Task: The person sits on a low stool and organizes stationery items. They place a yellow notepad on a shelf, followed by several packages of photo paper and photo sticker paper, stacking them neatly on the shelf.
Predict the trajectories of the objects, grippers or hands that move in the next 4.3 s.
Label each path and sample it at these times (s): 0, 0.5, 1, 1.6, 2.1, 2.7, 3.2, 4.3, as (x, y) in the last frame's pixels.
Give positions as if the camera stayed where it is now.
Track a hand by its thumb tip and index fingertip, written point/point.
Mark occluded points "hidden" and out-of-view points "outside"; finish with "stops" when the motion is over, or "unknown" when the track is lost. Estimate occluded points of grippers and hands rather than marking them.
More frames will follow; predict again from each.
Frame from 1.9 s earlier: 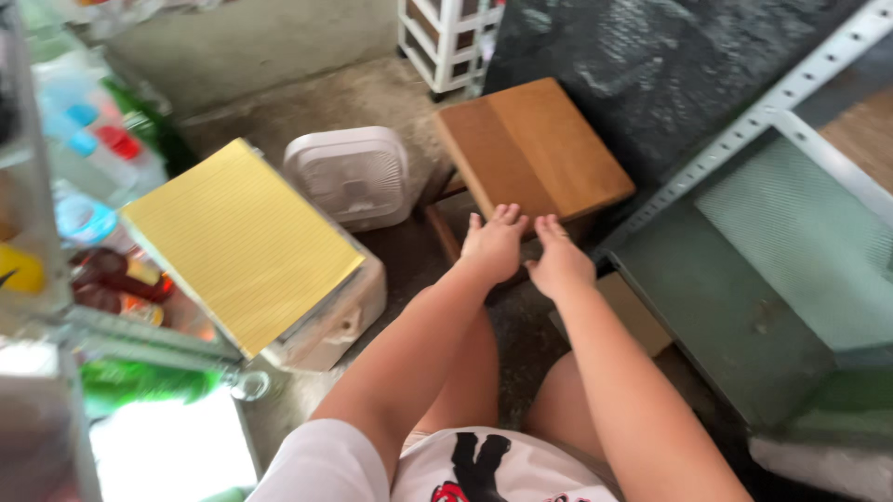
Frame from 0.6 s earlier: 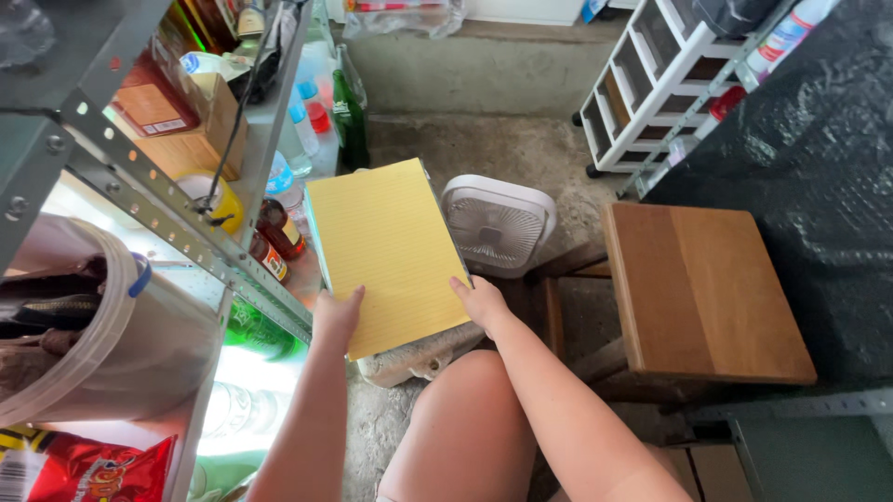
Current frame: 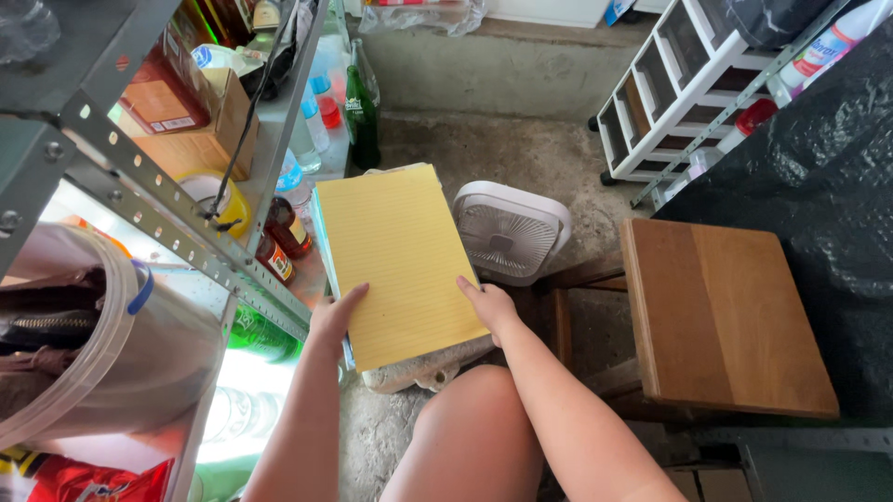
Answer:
yellow lined notepad: (399, 262) (398, 260) (413, 270) (700, 308) (774, 361) (776, 349) (778, 352) (760, 345)
left hand: (373, 285)/(353, 303) (360, 278)/(352, 283) (371, 286)/(357, 276) (636, 297)/(607, 265) (709, 329)/(662, 296) (700, 311)/(637, 282) (682, 345)/(675, 312) (673, 369)/(663, 303)
right hand: (449, 277)/(468, 292) (451, 266)/(453, 281) (470, 295)/(471, 291) (719, 364)/(715, 358) (768, 422)/(763, 425) (790, 408)/(793, 420) (764, 426)/(798, 424) (740, 419)/(755, 411)

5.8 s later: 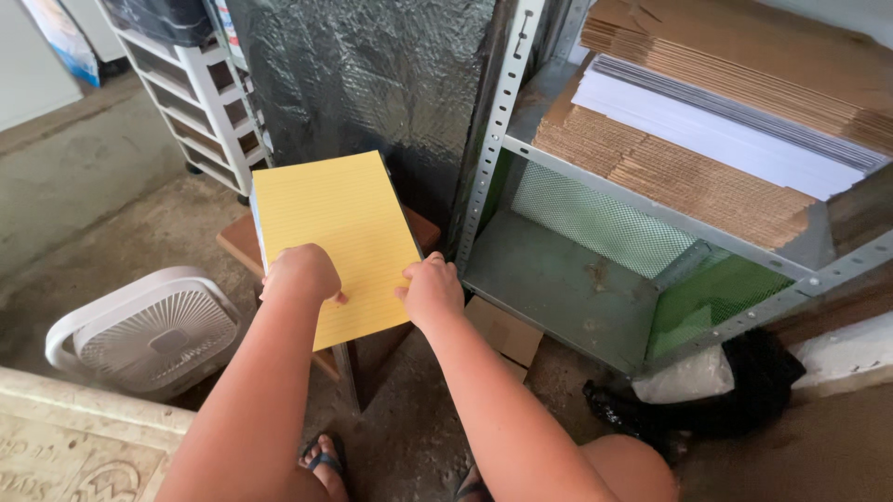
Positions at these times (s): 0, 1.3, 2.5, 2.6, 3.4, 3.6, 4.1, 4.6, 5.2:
yellow lined notepad: (339, 245) (340, 246) (521, 329) (531, 329) (538, 264) (535, 263) stops
left hand: (343, 303)/(313, 276) (276, 317)/(271, 314) (462, 406)/(456, 367) (469, 395)/(465, 361) (490, 274)/(486, 273) (490, 278)/(483, 274) (479, 283)/(475, 279) (472, 297)/(469, 294) (472, 299)/(467, 295)
right hand: (398, 294)/(407, 278) (420, 293)/(427, 282) (600, 420)/(596, 398) (604, 421)/(598, 401) (567, 328)/(574, 315) (559, 326)/(565, 316) (547, 325)/(553, 319) (540, 338)/(543, 336) (540, 334)/(544, 335)

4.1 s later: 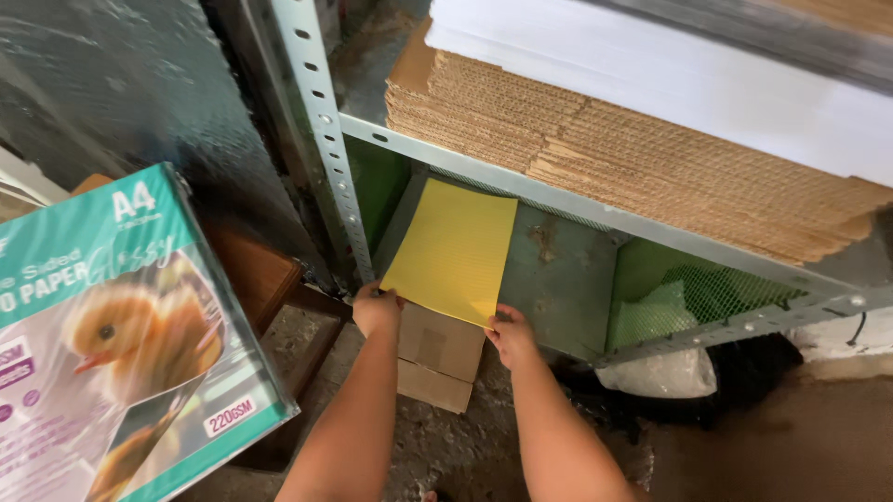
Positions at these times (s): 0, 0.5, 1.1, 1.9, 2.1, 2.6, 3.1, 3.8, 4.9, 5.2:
teal photo paper pack: (105, 349) (105, 349) (105, 349) (105, 349) (105, 349) (105, 349) (145, 333) (138, 343) (187, 408) (192, 415)
left hand: (390, 294)/(385, 287) (389, 304)/(385, 300) (391, 303)/(386, 297) (410, 361)/(405, 354) (438, 374)/(433, 364) (118, 465)/(122, 435) outside/(5, 490) outside outside outside
right hand: (490, 315)/(497, 304) (484, 330)/(488, 324) (484, 328)/(489, 325) (481, 352)/(486, 348) (467, 339)/(468, 335) (366, 361)/(367, 348) (309, 390)/(314, 365) (306, 392)/(314, 380) (341, 463)/(337, 429) (347, 477)/(339, 428)

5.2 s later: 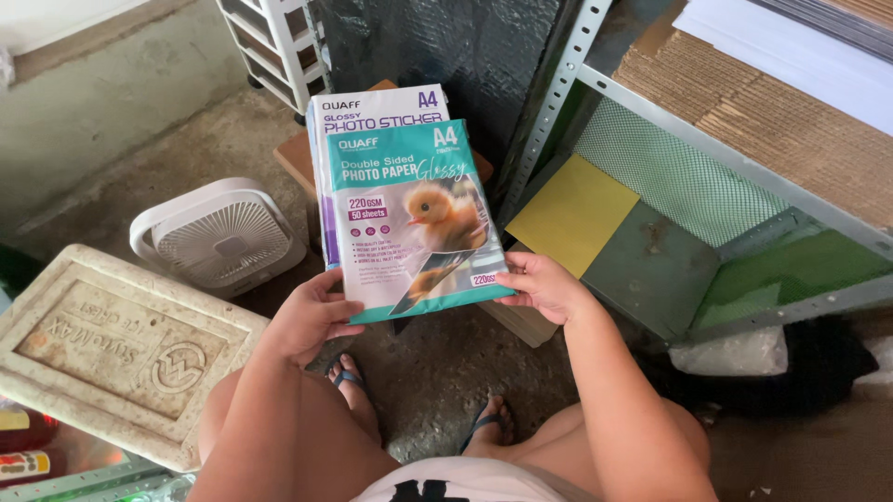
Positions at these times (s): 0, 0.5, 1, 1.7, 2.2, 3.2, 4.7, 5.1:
teal photo paper pack: (416, 218) (450, 232) (543, 264) (606, 237) (597, 224) (580, 225) stops
left hand: (364, 306)/(360, 271) (384, 317)/(380, 273) (473, 332)/(473, 290) (534, 272)/(540, 244) (534, 244)/(529, 229) (529, 232)/(518, 229) (532, 244)/(525, 243) (573, 268)/(561, 266)
right hand: (494, 279)/(490, 259) (515, 308)/(517, 284) (585, 360)/(591, 340) (610, 323)/(621, 313) (597, 297)/(604, 291) (582, 290)/(590, 288) (583, 278)/(586, 272) (579, 259)/(583, 258)

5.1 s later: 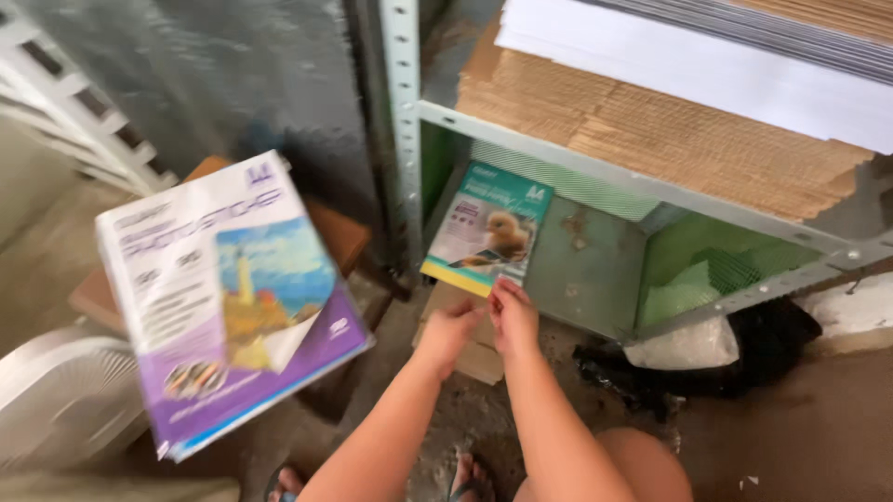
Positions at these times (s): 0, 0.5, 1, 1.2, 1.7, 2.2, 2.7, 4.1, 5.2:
purple and white photo sticker pack: (230, 300) (230, 300) (245, 280) (244, 279) (231, 287) (232, 285) (231, 291) (254, 329) (449, 358)
left hand: (482, 308)/(473, 303) (294, 323)/(287, 301) (149, 397)/(141, 387) (161, 401)/(162, 391) (152, 430)/(154, 426) (164, 426)/(162, 430) (172, 435)/(165, 436) (200, 468)/(186, 438) (379, 467)/(381, 420)
right hand: (494, 283)/(499, 279) (405, 302)/(408, 293) (352, 327)/(361, 309) (349, 327)/(365, 310) (343, 331)/(363, 322) (346, 327)/(358, 325) (352, 329)/(362, 330) (373, 377)/(373, 347) (534, 441)/(542, 428)

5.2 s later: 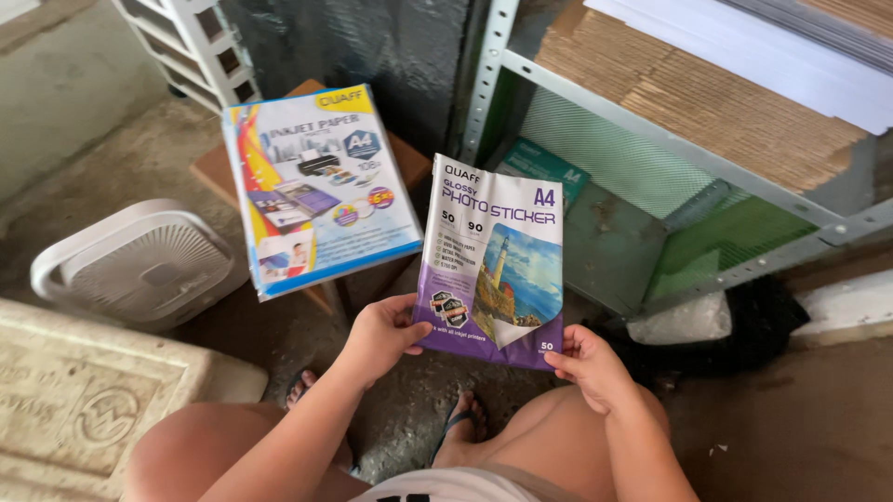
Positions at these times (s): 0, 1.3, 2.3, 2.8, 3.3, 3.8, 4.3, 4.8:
purple and white photo sticker pack: (493, 265) (526, 214) (527, 196) stops
left hand: (429, 327)/(433, 297) (479, 228)/(467, 224) (479, 219)/(466, 218) (485, 207)/(472, 210) (491, 213)/(474, 218) (489, 287)/(483, 284) (468, 298)/(470, 285) (266, 236)/(250, 227)
right hand: (545, 356)/(554, 347) (537, 276)/(544, 273) (544, 258)/(553, 256) (543, 263)/(551, 263) (543, 268)/(555, 265) (522, 267)/(526, 262) (481, 252)/(483, 246) (422, 224)/(426, 220)

